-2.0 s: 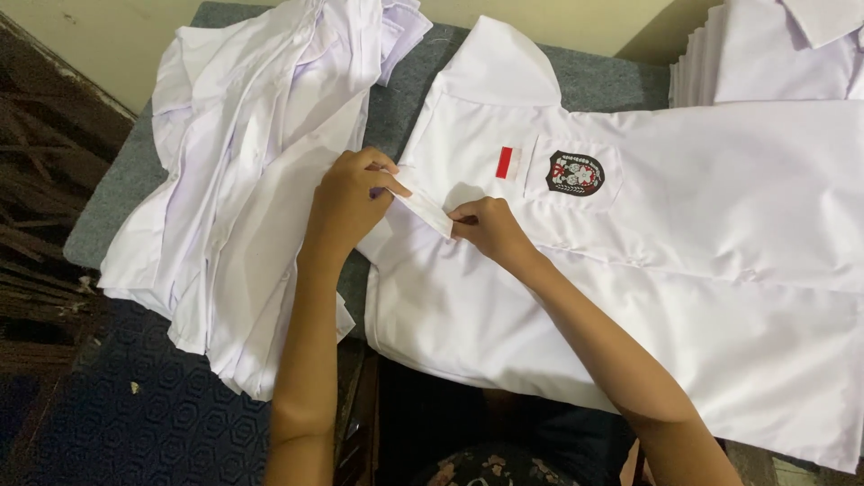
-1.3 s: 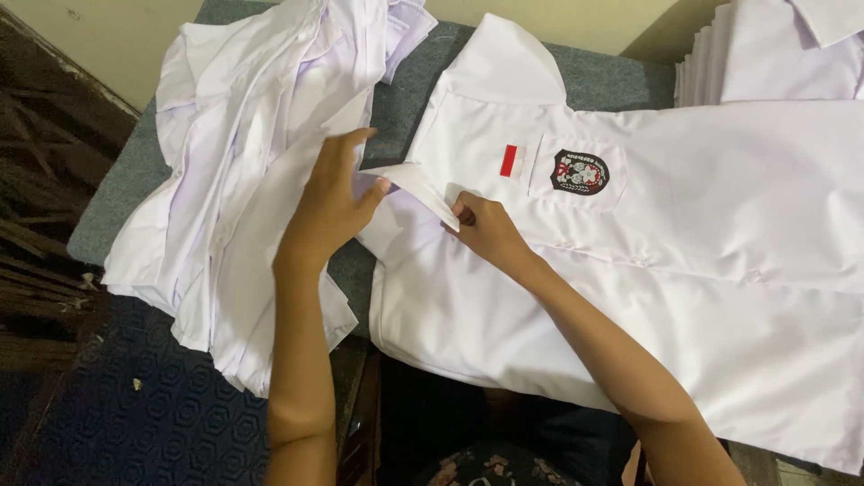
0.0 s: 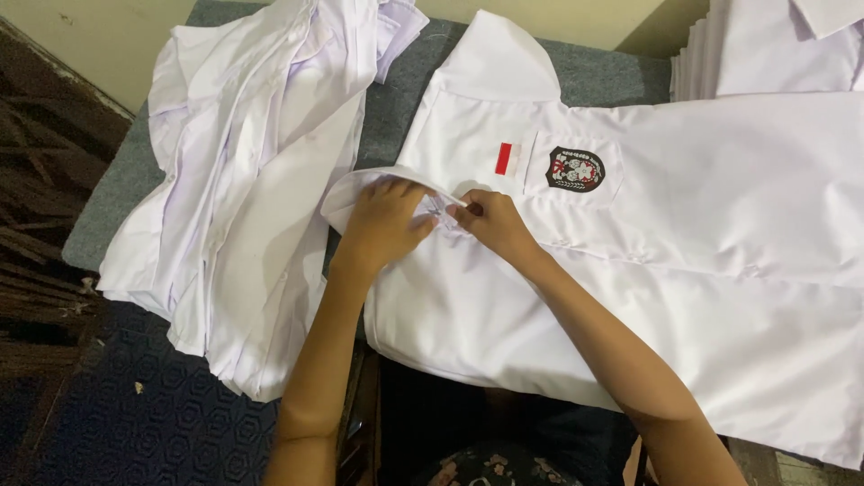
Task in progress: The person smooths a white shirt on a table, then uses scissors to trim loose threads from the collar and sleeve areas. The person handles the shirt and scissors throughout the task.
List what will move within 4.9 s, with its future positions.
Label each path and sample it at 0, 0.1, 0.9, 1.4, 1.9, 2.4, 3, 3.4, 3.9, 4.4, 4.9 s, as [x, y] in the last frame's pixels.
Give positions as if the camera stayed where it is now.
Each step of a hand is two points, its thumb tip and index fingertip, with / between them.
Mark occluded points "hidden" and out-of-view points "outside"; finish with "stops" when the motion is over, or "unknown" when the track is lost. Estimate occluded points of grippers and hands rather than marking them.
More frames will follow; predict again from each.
white shirt with badge and red flag patch: [607, 252] [607, 252] [605, 253] [605, 253] [604, 252] [605, 252] [606, 254] [617, 254] [638, 261] [656, 264] [627, 257]
left hand: [431, 223]/[429, 199] [428, 221]/[428, 206] [426, 194]/[424, 195] [422, 211]/[434, 196] [427, 210]/[438, 199] [424, 207]/[434, 193] [429, 232]/[431, 220] [427, 218]/[431, 213] [614, 310]/[615, 305] [807, 458]/[795, 378] [775, 413]/[771, 392]
right hand: [456, 214]/[458, 214] [452, 212]/[457, 212] [452, 209]/[458, 214] [441, 218]/[438, 202] [443, 211]/[441, 204] [442, 212]/[440, 208] [441, 229]/[435, 220] [492, 232]/[493, 227] [826, 383]/outside [803, 395]/[790, 398] [822, 340]/outside

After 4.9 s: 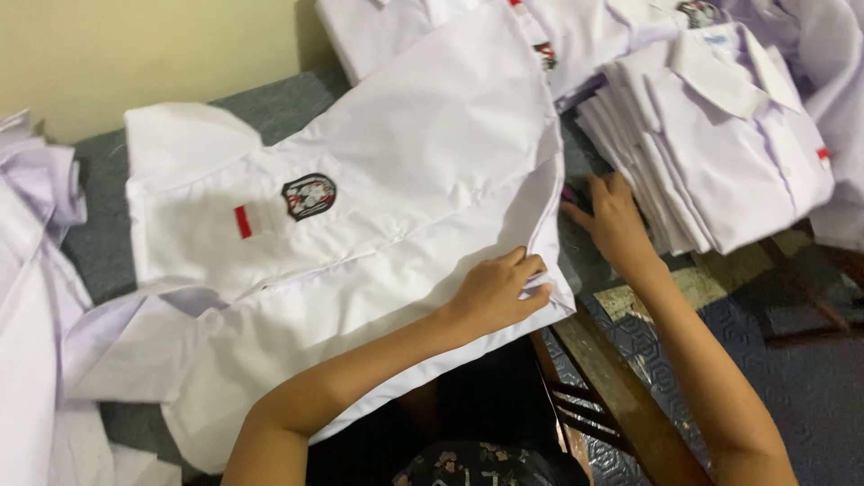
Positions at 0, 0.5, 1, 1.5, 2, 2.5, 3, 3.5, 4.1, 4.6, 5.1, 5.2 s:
white shirt with badge and red flag patch: [375, 246] [363, 250] [352, 255] [345, 259] [343, 258] [344, 259] [356, 255] [356, 254] [362, 252] [367, 250] stops
pink and black thread scissors: [574, 197] [588, 149] [254, 290] [202, 316] [213, 313] [202, 325] [206, 329] [198, 325] [210, 340] [206, 340] [207, 341] [208, 334]
left hand: [546, 290]/[539, 276] [444, 301]/[452, 280] [169, 330]/[179, 321] [151, 340]/[166, 345] [109, 342]/[102, 313] [167, 358]/[181, 375] [202, 355]/[201, 347] [182, 350]/[189, 344] [184, 345]/[189, 340] [187, 344]/[192, 337] [172, 344]/[177, 340] [142, 351]/[144, 346]
right hand: [562, 209]/[588, 186] [588, 164]/[585, 164] [268, 306]/[259, 288] [199, 328]/[190, 306] [205, 325]/[203, 322] [200, 351]/[221, 346] [213, 345]/[238, 335] [216, 325]/[236, 322] [226, 343]/[249, 332] [221, 343]/[249, 334] [220, 344]/[243, 334] [221, 340]/[239, 327]

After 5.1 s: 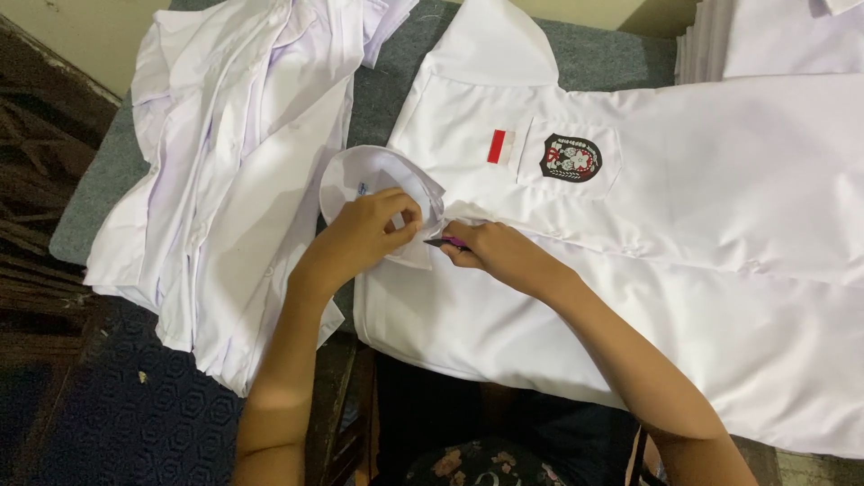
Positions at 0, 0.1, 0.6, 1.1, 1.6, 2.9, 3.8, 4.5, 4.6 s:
pink and black thread scissors: [451, 243] [454, 236] [508, 204] [771, 295] outside hidden hidden hidden hidden
left hand: [421, 226]/[419, 223] [409, 219]/[404, 214] [325, 264]/[315, 254] [474, 334]/[464, 323] [785, 470]/[805, 404] [728, 441]/[780, 434] [398, 230]/[398, 192] [418, 206]/[413, 193] [423, 208]/[414, 195]
right hand: [442, 247]/[459, 250] [445, 245]/[457, 242] [492, 220]/[496, 206] [757, 302]/[768, 312] [845, 395]/outside outside [476, 228]/[477, 209] [470, 218]/[468, 199] [440, 205]/[444, 189]

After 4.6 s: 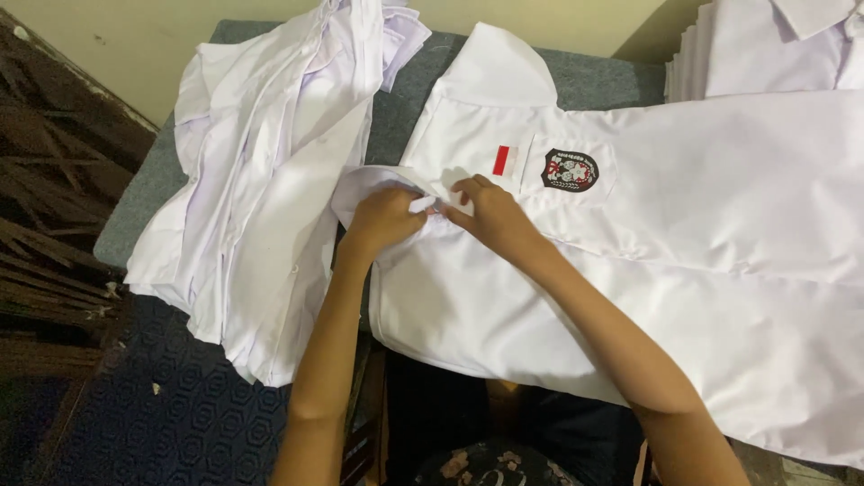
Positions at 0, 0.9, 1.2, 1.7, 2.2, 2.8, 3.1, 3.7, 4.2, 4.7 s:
left hand: [435, 214]/[426, 204] [441, 229]/[425, 230] [437, 226]/[428, 228] [437, 223]/[427, 228] [430, 228]/[422, 228] [401, 214]/[388, 204] [402, 215]/[388, 222] [404, 215]/[392, 224] [394, 215]/[376, 229] [398, 211]/[381, 213]
right hand: [451, 211]/[454, 197] [446, 233]/[447, 230] [452, 221]/[447, 228] [446, 229]/[444, 226] [439, 238]/[443, 229] [440, 236]/[449, 221] [438, 238]/[450, 228] [444, 235]/[440, 225] stops

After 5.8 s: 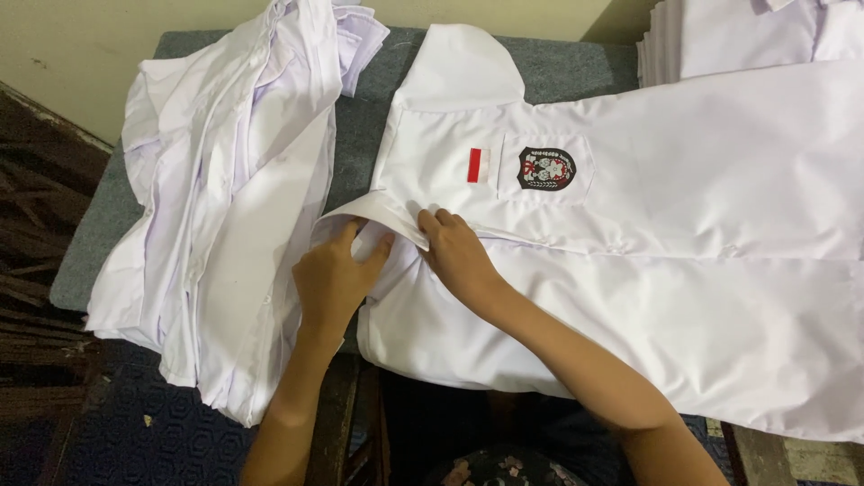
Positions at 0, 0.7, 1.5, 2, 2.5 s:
right hand: [427, 248]/[424, 233] [438, 236]/[429, 226] [437, 239]/[424, 232] [436, 238]/[424, 228] [442, 229]/[431, 220]

